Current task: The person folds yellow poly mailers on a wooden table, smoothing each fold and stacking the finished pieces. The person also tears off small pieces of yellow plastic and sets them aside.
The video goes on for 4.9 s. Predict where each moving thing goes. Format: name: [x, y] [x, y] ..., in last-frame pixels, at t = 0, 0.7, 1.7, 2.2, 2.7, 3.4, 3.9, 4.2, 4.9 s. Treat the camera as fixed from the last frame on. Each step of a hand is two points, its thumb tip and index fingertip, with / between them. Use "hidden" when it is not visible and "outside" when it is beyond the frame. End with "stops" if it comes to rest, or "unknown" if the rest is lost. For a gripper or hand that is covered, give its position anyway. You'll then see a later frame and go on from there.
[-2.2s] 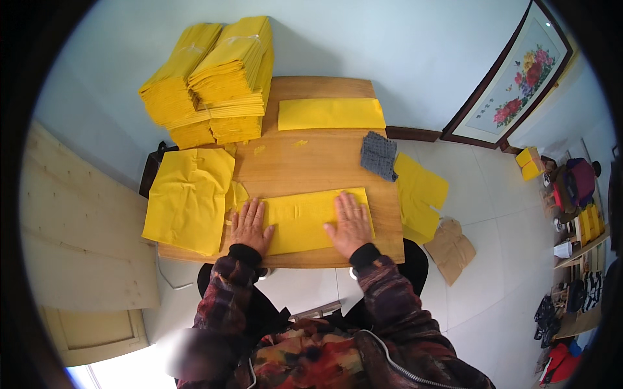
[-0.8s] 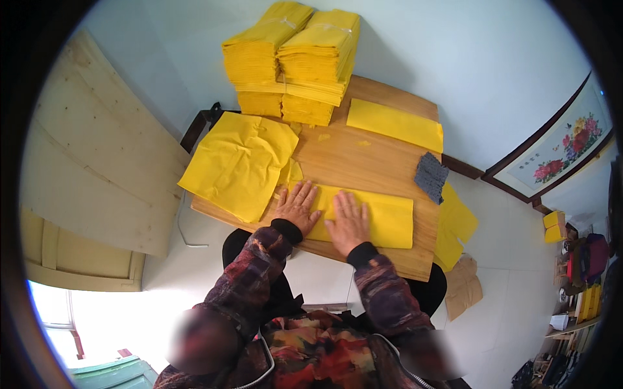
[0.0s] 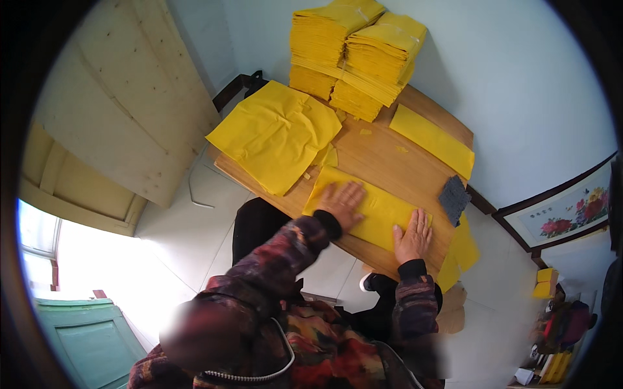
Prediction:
folded yellow mailer: [370, 211] [368, 209] [433, 157] [430, 140] stops
left hand: [361, 218]/[362, 192] [319, 187]/[308, 169] [394, 128]/[392, 124] [396, 111]/[391, 106] [390, 113]/[385, 103] [393, 115]/[391, 101] [417, 139]/[417, 125] [416, 139]/[417, 124] [385, 116]/[380, 108]
right hand: [396, 228]/[417, 211] [410, 234]/[428, 234] [472, 184]/[475, 190] [469, 160]/[469, 165] [464, 164]/[466, 170] [468, 160]/[475, 159] [442, 158]/[450, 147] [442, 158]/[450, 147] [466, 164]/[466, 169]

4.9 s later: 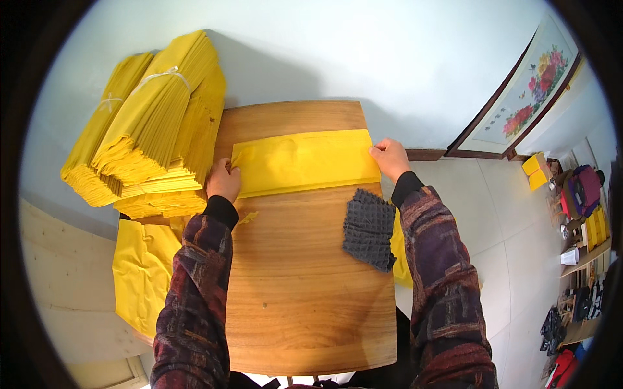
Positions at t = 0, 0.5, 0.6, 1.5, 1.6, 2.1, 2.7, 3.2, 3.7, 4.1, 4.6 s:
folded yellow mailer: [304, 159] [305, 158] [305, 158] [306, 147] [306, 148] [305, 156] [303, 155] [298, 145] [302, 158] stops
left hand: [236, 168]/[227, 161] [235, 164]/[229, 161] [235, 162]/[230, 158] [232, 152]/[229, 145] [232, 152]/[229, 146] [236, 159]/[229, 152] [271, 181]/[281, 180] [232, 160]/[237, 157] [236, 173]/[236, 167] [236, 175]/[232, 169] [235, 175]/[222, 165]
right hand: [370, 149]/[375, 152] [373, 141]/[377, 147] [374, 139]/[377, 146] [377, 130]/[379, 137] [377, 129]/[379, 136] [373, 135]/[376, 133] [373, 133]/[374, 133] [374, 136]/[375, 136] [374, 149]/[375, 149] [370, 152]/[372, 152] [370, 153]/[372, 153]

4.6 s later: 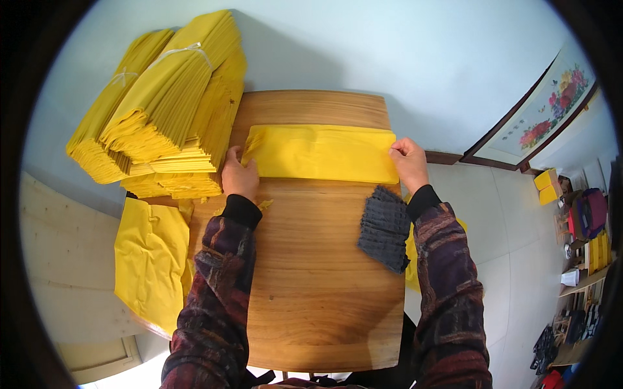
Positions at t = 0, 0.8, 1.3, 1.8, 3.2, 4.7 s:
wrinkled yellow sheet: [153, 259] [153, 259] [153, 259] [153, 259] hidden [137, 281]
left hand: [250, 160]/[238, 149] [252, 157]/[243, 150] [253, 158]/[245, 152] [252, 158]/[244, 151] [287, 150]/[273, 129] [192, 321]/[177, 303]
right hand: [391, 150]/[393, 151] [392, 147]/[393, 148] [394, 144]/[394, 145] [395, 144]/[395, 145] [354, 153]/[362, 132] [315, 364]/[315, 360]

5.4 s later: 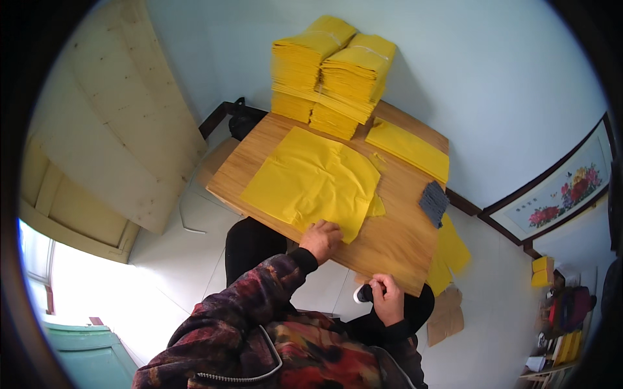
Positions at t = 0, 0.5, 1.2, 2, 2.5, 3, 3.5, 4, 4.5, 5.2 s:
wrinkled yellow sheet: [314, 182] [293, 149] [285, 155] [285, 157] [285, 157] [285, 157] [285, 157] [286, 160] [295, 162] [299, 164]
bunch of torn yellow scraps: [376, 204] [351, 195] [345, 189] [339, 175] [384, 200] [372, 196] [332, 197] [397, 237] [407, 181] [383, 113]
left hand: [333, 241]/[339, 236] [258, 151]/[263, 146] [259, 173]/[263, 164] [254, 183]/[257, 173] [259, 182]/[262, 171] [258, 183]/[261, 173] [258, 184]/[261, 174] [261, 187]/[265, 178] [271, 203]/[277, 191] [265, 207]/[274, 199]
right hand: [375, 283]/[375, 280] [362, 275]/[362, 271] [348, 218]/[352, 211] [354, 187]/[356, 186] [385, 211]/[383, 209] [380, 206]/[384, 200] [343, 200]/[339, 193] [397, 251]/[402, 240] [409, 188]/[410, 184] [408, 109]/[406, 110]

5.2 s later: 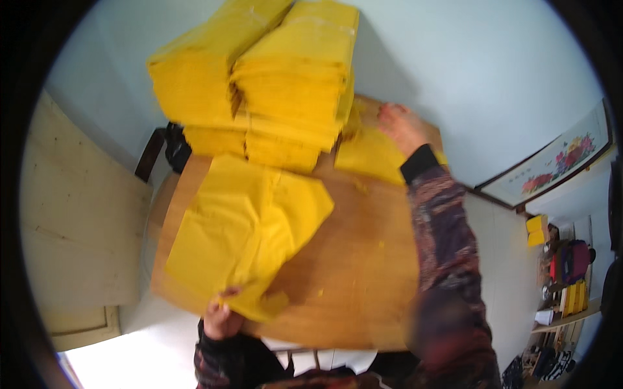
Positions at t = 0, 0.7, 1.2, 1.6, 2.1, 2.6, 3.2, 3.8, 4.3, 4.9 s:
wrinkled yellow sheet: [248, 231] [261, 233] [257, 234] [243, 236] [231, 229] stops
small triangular yellow piece: hidden hidden [301, 296] [406, 290] [382, 206] [347, 255] [354, 254] [379, 264] [340, 246] [326, 270]
tiny yellow scraps: [361, 186] [361, 186] [361, 186] [361, 186] [361, 186] [337, 237] [336, 233] [336, 233] [337, 235] [325, 285]
left hand: [225, 309]/[231, 293] [268, 283]/[274, 278] [275, 289]/[281, 282] [284, 311]/[271, 276] [281, 306]/[264, 273] [278, 305]/[263, 273] [281, 299]/[265, 269] stops
right hand: [390, 103]/[385, 104] [398, 309]/[396, 304] [299, 305]/[304, 293] [415, 290]/[418, 285] [389, 198]/[386, 193] [365, 248]/[359, 242] [366, 248]/[364, 242] [385, 266]/[385, 263] [353, 252]/[353, 245] [348, 269]/[340, 264]

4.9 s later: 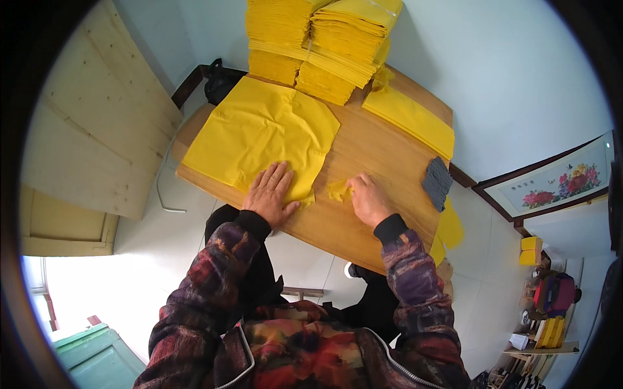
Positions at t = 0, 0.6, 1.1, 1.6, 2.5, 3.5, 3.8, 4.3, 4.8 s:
small triangular yellow piece: [339, 188] [344, 191] [332, 198] [345, 208] [314, 211] [303, 218] [304, 198] [298, 205] [294, 214]
tiny yellow scraps: [336, 196] [332, 205] [322, 221] [327, 240] [313, 252] [297, 247] [296, 244] [296, 243] [280, 236]
left hand: [295, 203]/[290, 172] [308, 236]/[324, 246] [311, 228]/[333, 238] [309, 225]/[333, 236] [310, 228]/[330, 236] [288, 224]/[310, 228] [288, 221]/[309, 225] [287, 220]/[308, 223] [268, 214]/[286, 212]
right hand: [357, 191]/[352, 184] [356, 197]/[353, 191] [345, 201]/[342, 197] [353, 212]/[351, 210] [330, 220]/[328, 216] [321, 224]/[317, 218] [317, 199]/[310, 189] [310, 203]/[298, 192] [313, 224]/[298, 214]

